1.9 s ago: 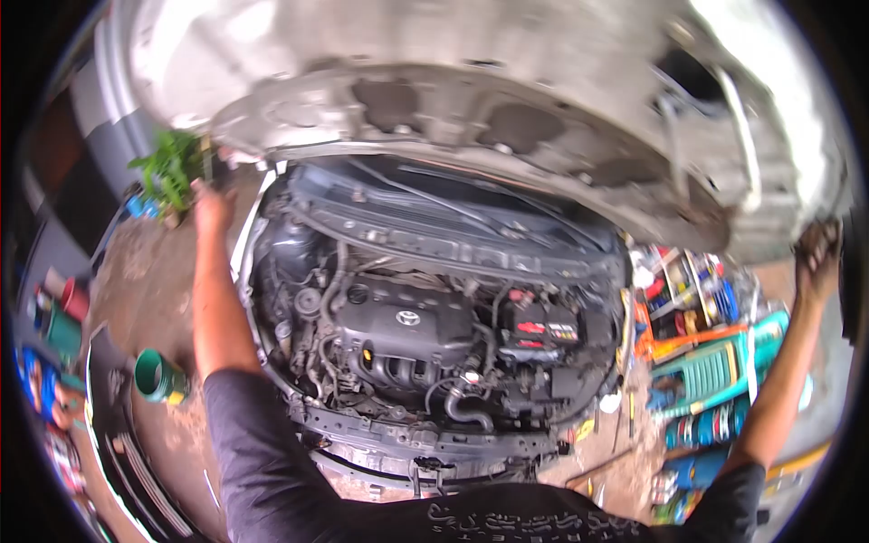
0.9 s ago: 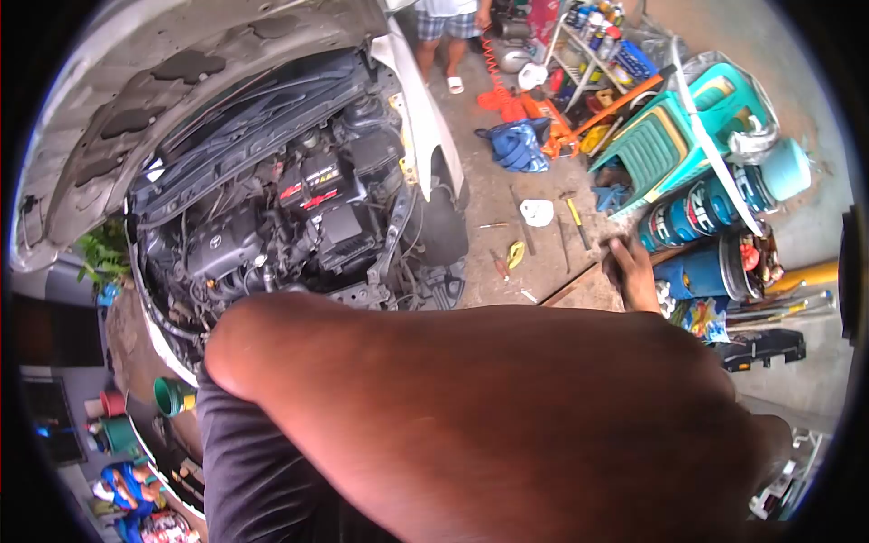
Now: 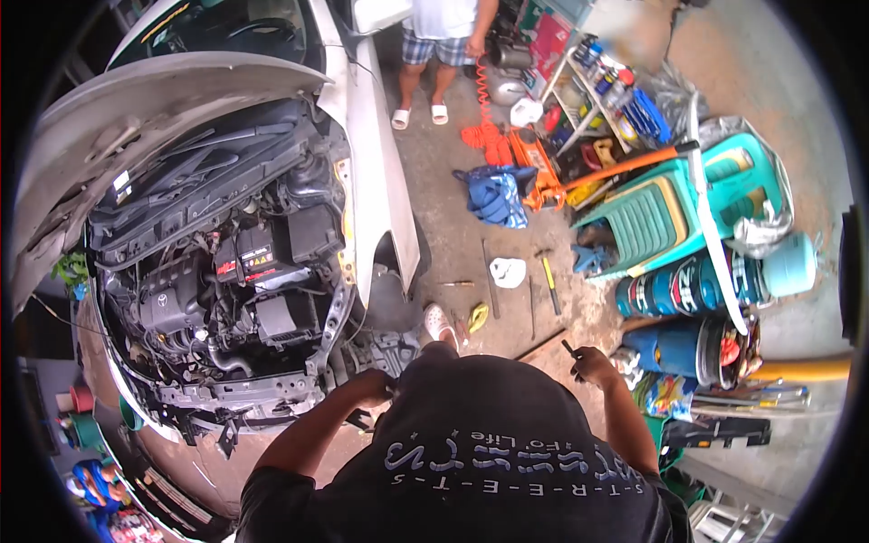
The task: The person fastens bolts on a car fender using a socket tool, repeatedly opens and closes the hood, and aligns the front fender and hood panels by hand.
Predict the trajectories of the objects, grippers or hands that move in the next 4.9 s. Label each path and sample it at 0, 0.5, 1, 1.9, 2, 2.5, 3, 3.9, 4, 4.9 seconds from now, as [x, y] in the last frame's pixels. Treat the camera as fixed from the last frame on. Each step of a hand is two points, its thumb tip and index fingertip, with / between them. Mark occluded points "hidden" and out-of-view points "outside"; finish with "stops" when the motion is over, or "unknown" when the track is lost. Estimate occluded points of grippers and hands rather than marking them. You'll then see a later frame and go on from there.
metal socket wrench: [570, 353] [487, 162] [351, 15] [309, 56] [312, 55] [297, 58] [295, 69] stops
left hand: [392, 398]/[394, 390] [372, 222]/[362, 210] [346, 120]/[324, 132] [343, 93]/[319, 105] [347, 92]/[317, 104] [344, 97]/[314, 102] [347, 92]/[310, 101] [347, 93]/[311, 105] [347, 93]/[311, 105] [341, 78]/[308, 90]
right hand: [575, 369]/[572, 361] [497, 156]/[493, 156] [358, 13]/[351, 18] [304, 58]/[305, 65] [307, 56]/[306, 63] [290, 61]/[292, 65] [300, 67]/[295, 77] [301, 71]/[300, 79] [303, 70]/[302, 79] [291, 73]/[294, 81]

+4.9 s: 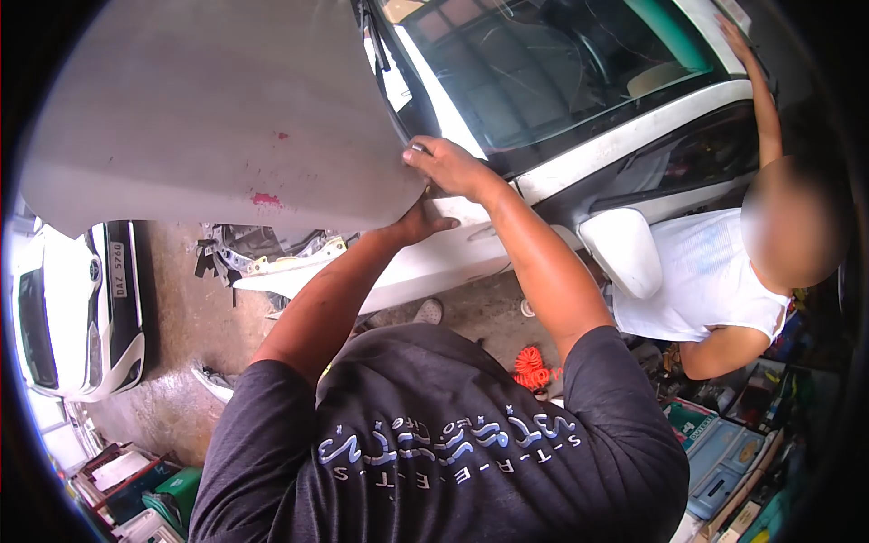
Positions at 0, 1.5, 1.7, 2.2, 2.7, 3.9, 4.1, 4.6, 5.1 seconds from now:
metal socket wrench: [420, 149] [504, 137] [503, 136] [502, 138] [501, 137] [496, 135] [496, 133] [500, 133] [483, 104]
left hand: [455, 224]/[435, 179] [458, 228]/[433, 193] [457, 225]/[429, 188] [458, 229]/[428, 191] [429, 239]/[405, 203] [397, 279]/[376, 243] [460, 197]/[448, 165] [488, 263]/[491, 251] [539, 185]/[532, 142]
right hand: [405, 154]/[408, 161] [459, 170]/[460, 162] [460, 168]/[460, 158] [459, 169]/[460, 162] [456, 168]/[458, 163] [455, 174]/[456, 162] [456, 173]/[456, 157] [461, 170]/[460, 156] [465, 108]/[464, 99]

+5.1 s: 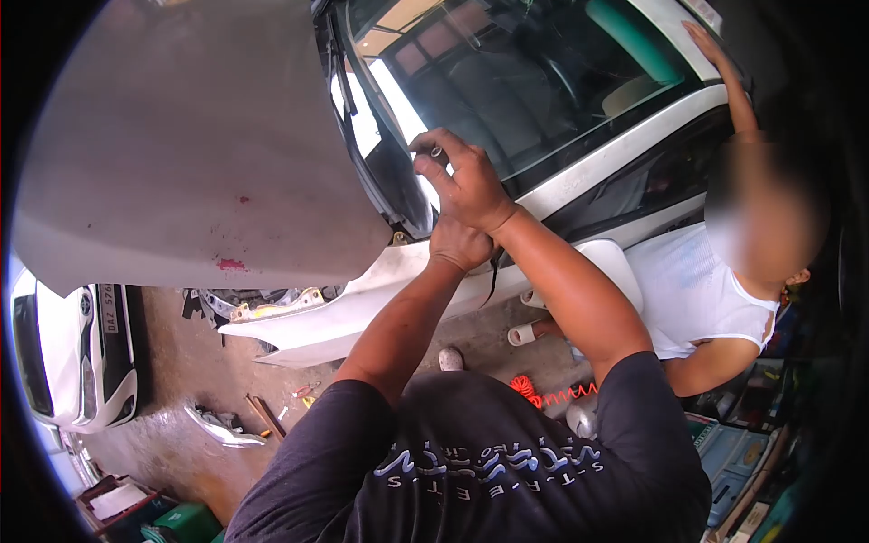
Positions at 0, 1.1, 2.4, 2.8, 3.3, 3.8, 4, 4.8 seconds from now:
metal socket wrench: [436, 155] [385, 199] [390, 214] [424, 216] [420, 210] [402, 221] [391, 224] [398, 214]
right hand: [418, 161]/[417, 151] [372, 192]/[381, 202] [405, 223]/[401, 207] [425, 230]/[436, 221] [427, 210]/[434, 203] [407, 220]/[405, 213] [387, 219]/[390, 211] [397, 235]/[389, 221]

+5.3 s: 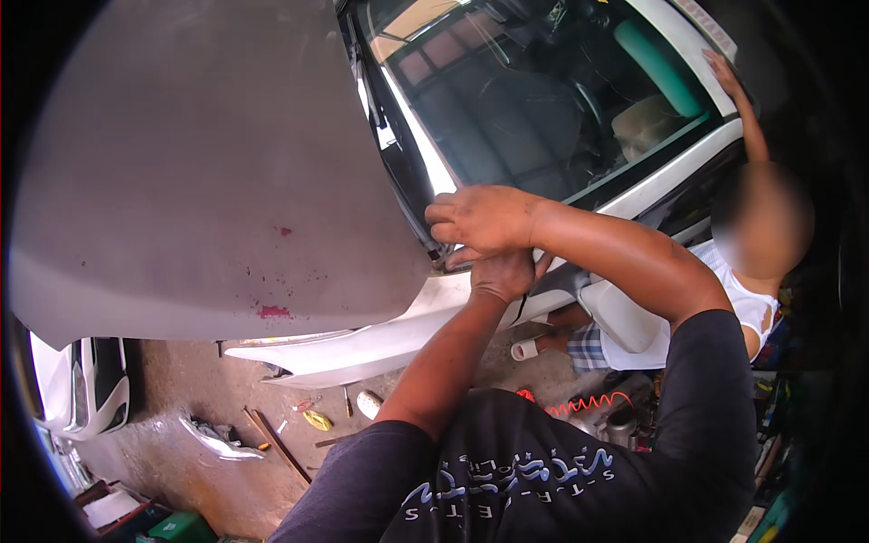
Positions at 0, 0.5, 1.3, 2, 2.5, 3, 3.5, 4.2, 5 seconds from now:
metal socket wrench: [444, 244] [449, 246] [529, 281] [453, 360] [318, 333] [320, 325] [316, 316] [320, 318] [332, 328]
left hand: [552, 255]/[527, 218] [550, 257]/[535, 206] [557, 257]/[532, 208] [454, 374]/[449, 349] [320, 345]/[314, 332] [322, 330]/[324, 320] [332, 322]/[337, 309] [330, 323]/[333, 295] [334, 336]/[327, 323]
right hand: [454, 265]/[446, 234] [448, 266]/[468, 237] [578, 290]/[560, 303] [494, 299]/[499, 289] [471, 211]/[488, 193] stops

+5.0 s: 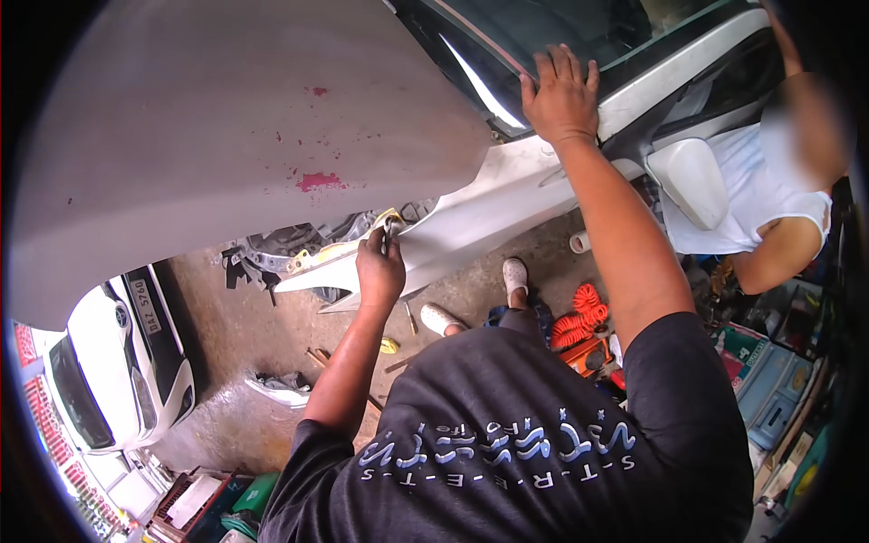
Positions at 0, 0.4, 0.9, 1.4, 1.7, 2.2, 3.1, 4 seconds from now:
metal socket wrench: [388, 231] [362, 220] [389, 217] [368, 226] [371, 220] [381, 216] [341, 219] [339, 213]
left hand: [392, 238]/[382, 227] [365, 215]/[367, 202] [386, 224]/[387, 208] [379, 227]/[376, 219] [387, 225]/[392, 213] [395, 225]/[392, 213] [343, 203]/[342, 188] [361, 213]/[347, 215]

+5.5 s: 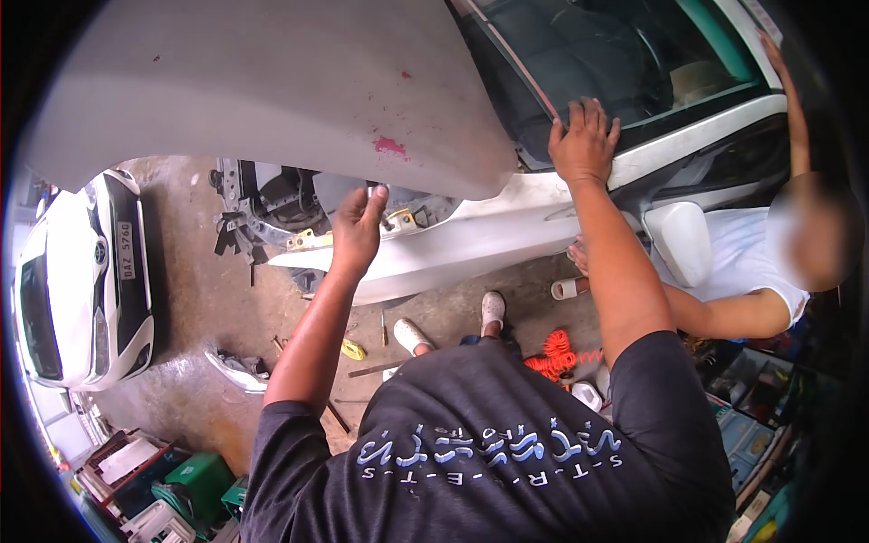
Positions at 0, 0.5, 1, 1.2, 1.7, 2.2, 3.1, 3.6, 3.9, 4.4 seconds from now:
metal socket wrench: [371, 194] [434, 222] [435, 222] [436, 221] [388, 235] [383, 228] [373, 213] [394, 214] [398, 216] [404, 208]
left hand: [385, 189]/[380, 208] [431, 237]/[437, 228] [434, 235]/[437, 227] [436, 235]/[437, 230] [379, 222]/[386, 198] [411, 244]/[377, 211] [344, 189]/[350, 183] [370, 190]/[375, 186] [391, 203]/[383, 185] [408, 200]/[402, 202]

